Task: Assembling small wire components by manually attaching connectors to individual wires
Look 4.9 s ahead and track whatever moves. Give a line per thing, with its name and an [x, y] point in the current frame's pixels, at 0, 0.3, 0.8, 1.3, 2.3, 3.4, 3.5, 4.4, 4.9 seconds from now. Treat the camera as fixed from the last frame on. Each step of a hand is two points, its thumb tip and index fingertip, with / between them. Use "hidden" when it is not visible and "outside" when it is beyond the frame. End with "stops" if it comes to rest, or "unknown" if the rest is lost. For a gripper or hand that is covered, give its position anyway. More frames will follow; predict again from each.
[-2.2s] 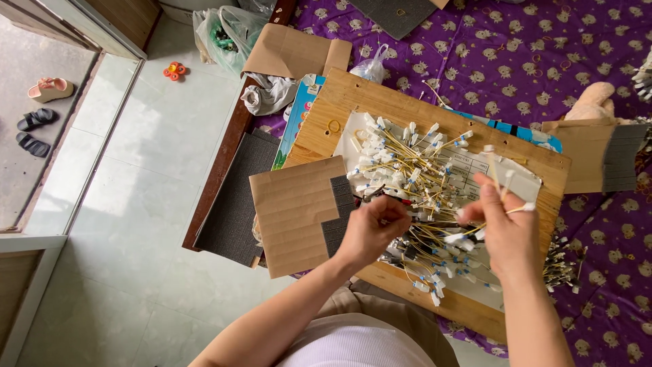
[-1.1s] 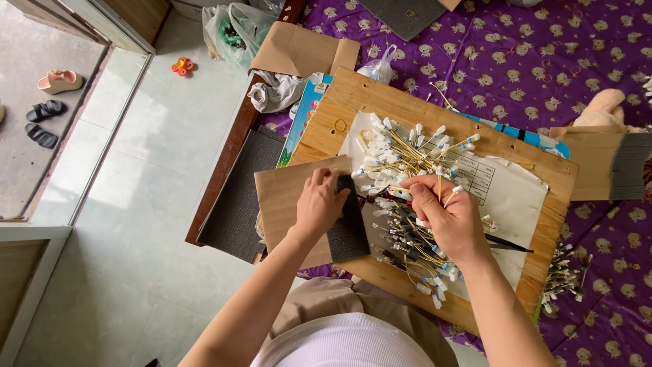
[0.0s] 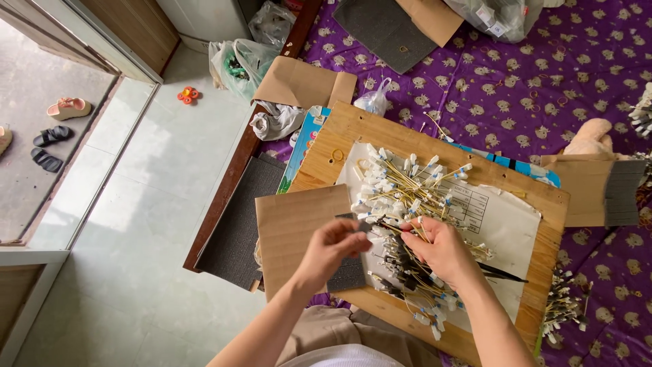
small bunch of yellow wires with white connectors: [410, 227] [413, 230] [413, 230] [423, 235] [415, 248] [441, 229] [416, 222] [407, 229] [405, 229]
black foam sticker: [363, 228] [393, 235] [398, 234] [393, 224] [382, 252] hidden hidden hidden hidden
black foam sticker: hidden hidden hidden hidden hidden [347, 222] [347, 222] [345, 228] [391, 237]
left hand: [367, 235]/[365, 230] [394, 234]/[390, 240] [398, 226]/[390, 237] [361, 208]/[393, 229] [374, 259]/[379, 222] [402, 262]/[408, 258] [368, 250]/[371, 245] [355, 238]/[339, 225] [394, 241]/[385, 241]
right hand: [406, 238]/[403, 231] [402, 238]/[399, 231] [401, 239]/[399, 233] [405, 241]/[401, 240] [392, 254]/[397, 269] [414, 234]/[412, 230] [394, 224]/[391, 226] [405, 235]/[400, 228] [404, 242]/[398, 232]

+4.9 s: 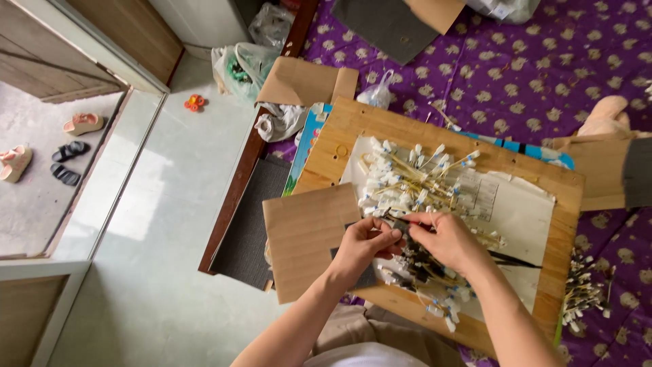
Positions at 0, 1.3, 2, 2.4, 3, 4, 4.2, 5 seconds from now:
small bunch of yellow wires with white connectors: [412, 220] [430, 236] [421, 238] [428, 240] [428, 241] [408, 221] stops
black foam sticker: [397, 228] [409, 236] [405, 236] [415, 245] [430, 241] hidden hidden hidden
black foam sticker: hidden hidden hidden hidden hidden [344, 248] [346, 261] [402, 228]
left hand: [402, 233]/[392, 234] [403, 247]/[408, 219] [389, 231]/[395, 202] [412, 253]/[413, 221] [427, 247]/[425, 229] [351, 263]/[351, 248] [350, 266]/[340, 256] [404, 228]/[383, 220]
right hand: [411, 233]/[405, 224] [419, 237]/[417, 241] [413, 242]/[411, 251] [410, 249]/[405, 256] [439, 256]/[419, 245] [409, 227]/[407, 229] [410, 228]/[408, 226] [416, 229]/[408, 224]

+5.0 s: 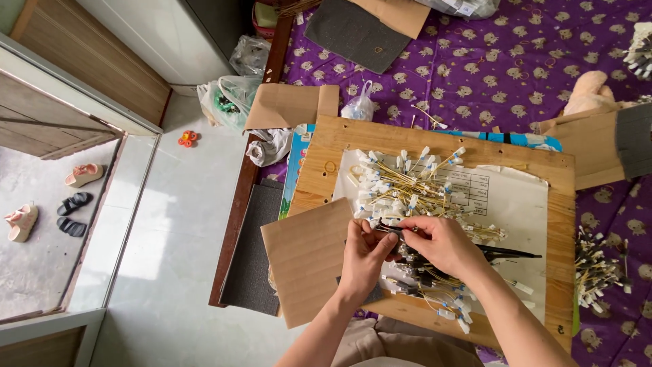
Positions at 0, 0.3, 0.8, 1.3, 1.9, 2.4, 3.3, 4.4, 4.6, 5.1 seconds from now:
small bunch of yellow wires with white connectors: [399, 228] [398, 228] [402, 223] [405, 248] [405, 248] [433, 261] hidden hidden hidden hidden
black foam sticker: [393, 234] [395, 235] [396, 229] [399, 248] [402, 248] hidden hidden hidden hidden hidden
left hand: [395, 235]/[374, 230] [394, 231]/[372, 230] [380, 234]/[401, 247] [404, 259]/[395, 236] [398, 259]/[394, 213] [373, 215]/[378, 212] [389, 238]/[384, 225] [347, 297]/[336, 290] [347, 296]/[335, 277] [352, 291]/[341, 277]
right hand: [406, 234]/[399, 230] [407, 234]/[397, 230] [410, 227]/[405, 232] [410, 249]/[408, 255] [415, 251]/[413, 258] [433, 268]/[432, 271] [396, 214]/[387, 213] [391, 234]/[390, 226] [391, 238]/[395, 226] [400, 239]/[396, 232]

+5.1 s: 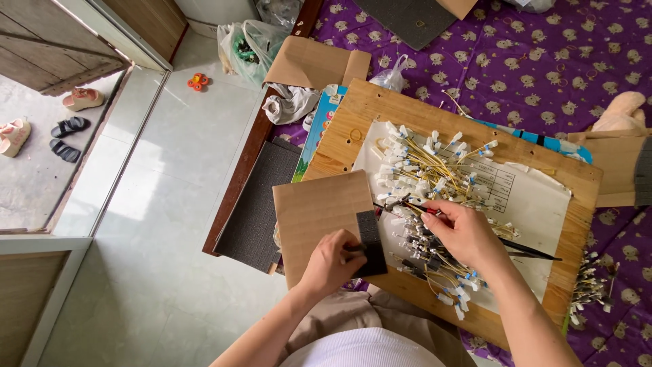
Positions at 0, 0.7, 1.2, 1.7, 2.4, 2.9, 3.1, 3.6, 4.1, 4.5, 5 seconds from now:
yellow wire with white connectors: [420, 208] [422, 207] [426, 203] [422, 219] [423, 228] [423, 239] [424, 243] [446, 243] hidden hidden hidden
black foam sticker: [354, 249] [418, 215] [421, 212] [422, 219] [417, 228] [418, 238] [420, 244] hidden hidden hidden hidden
black foam sticker: hidden hidden hidden hidden hidden hidden hidden hidden [358, 263] [354, 243] [356, 237]
left hand: [364, 262]/[354, 247] [418, 217]/[387, 183] [413, 205]/[380, 184] [399, 193]/[432, 214] [396, 212]/[409, 195] [417, 247]/[412, 200] [415, 245]/[409, 207] [360, 275]/[364, 259] [360, 278]/[357, 261] [356, 248]/[350, 244] [357, 240]/[357, 238]
right hand: [428, 219]/[423, 212] [431, 212]/[422, 204] [434, 213]/[432, 213] [437, 231]/[434, 233] [434, 242]/[431, 242] [430, 242]/[432, 251] [426, 246]/[423, 253] [445, 247]/[446, 235] [491, 205]/[482, 192] [468, 216]/[460, 212] [477, 219]/[474, 221]

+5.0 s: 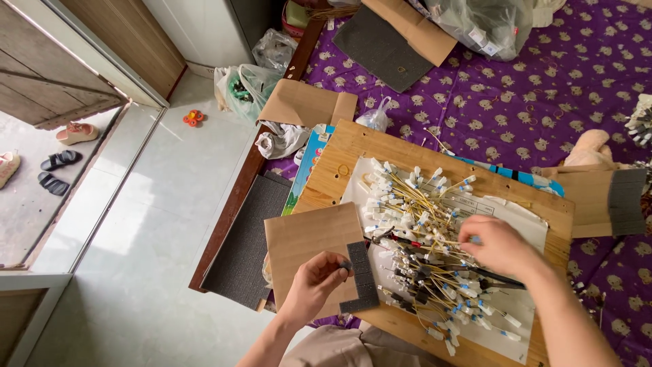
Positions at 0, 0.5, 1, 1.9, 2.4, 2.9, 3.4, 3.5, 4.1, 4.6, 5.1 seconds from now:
yellow wire with white connectors: [456, 243] [404, 237] [408, 245] [408, 232] [409, 238] [411, 238] [410, 239] [411, 239] [417, 236] [404, 264] [400, 262]
black foam sticker: [345, 267] [348, 251] [365, 251] [389, 250] [405, 244] [408, 244] [408, 245] [409, 245] [411, 242] [398, 262] [396, 262]
left hand: [346, 270]/[347, 269] [345, 256]/[349, 252] [367, 258]/[370, 256] [388, 254]/[377, 221] [402, 244]/[370, 207] [405, 247]/[373, 211] [404, 239]/[371, 209] [406, 237]/[372, 208] [389, 241]/[395, 260] [384, 234]/[391, 255] [395, 269]/[391, 251]
right hand: [462, 248]/[459, 250] [410, 242]/[410, 247] [416, 250]/[408, 236] [408, 238]/[407, 234] [416, 245]/[408, 240] [417, 244]/[409, 238] [416, 244]/[409, 240] [416, 245]/[408, 241] [420, 238]/[417, 242] [415, 272]/[412, 274] [410, 275]/[406, 277]

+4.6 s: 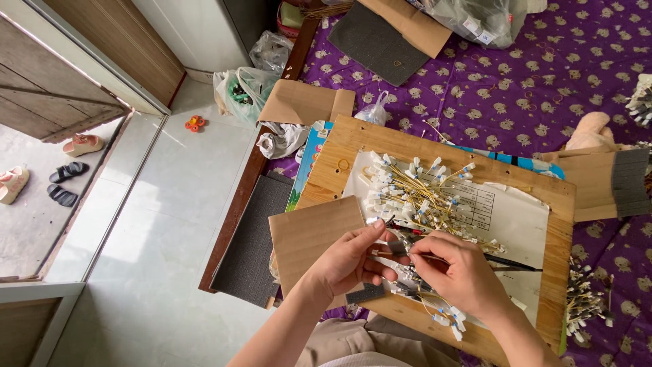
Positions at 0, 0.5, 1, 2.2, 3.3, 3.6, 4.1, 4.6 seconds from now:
yellow wire with white connectors: [403, 250] [399, 248] [401, 256] [439, 265] hidden hidden hidden hidden
yellow wire with white connectors: hidden hidden hidden hidden [456, 201] [408, 224] stops
black foam sticker: hidden hidden hidden [354, 296] [348, 266] [347, 263] [390, 241] [404, 234]
left hand: [383, 222]/[391, 242] [395, 255]/[391, 239] [394, 267]/[392, 217] [363, 302]/[349, 306] [347, 264]/[349, 263] [347, 262]/[349, 262] [395, 245]/[393, 239] [405, 232]/[383, 228]
right hand: [414, 257]/[411, 259] [409, 260]/[405, 262] [410, 258]/[411, 271] [441, 271]/[441, 259] [452, 194]/[451, 185] [411, 226]/[407, 224] [413, 238]/[409, 232] [416, 234]/[410, 232]

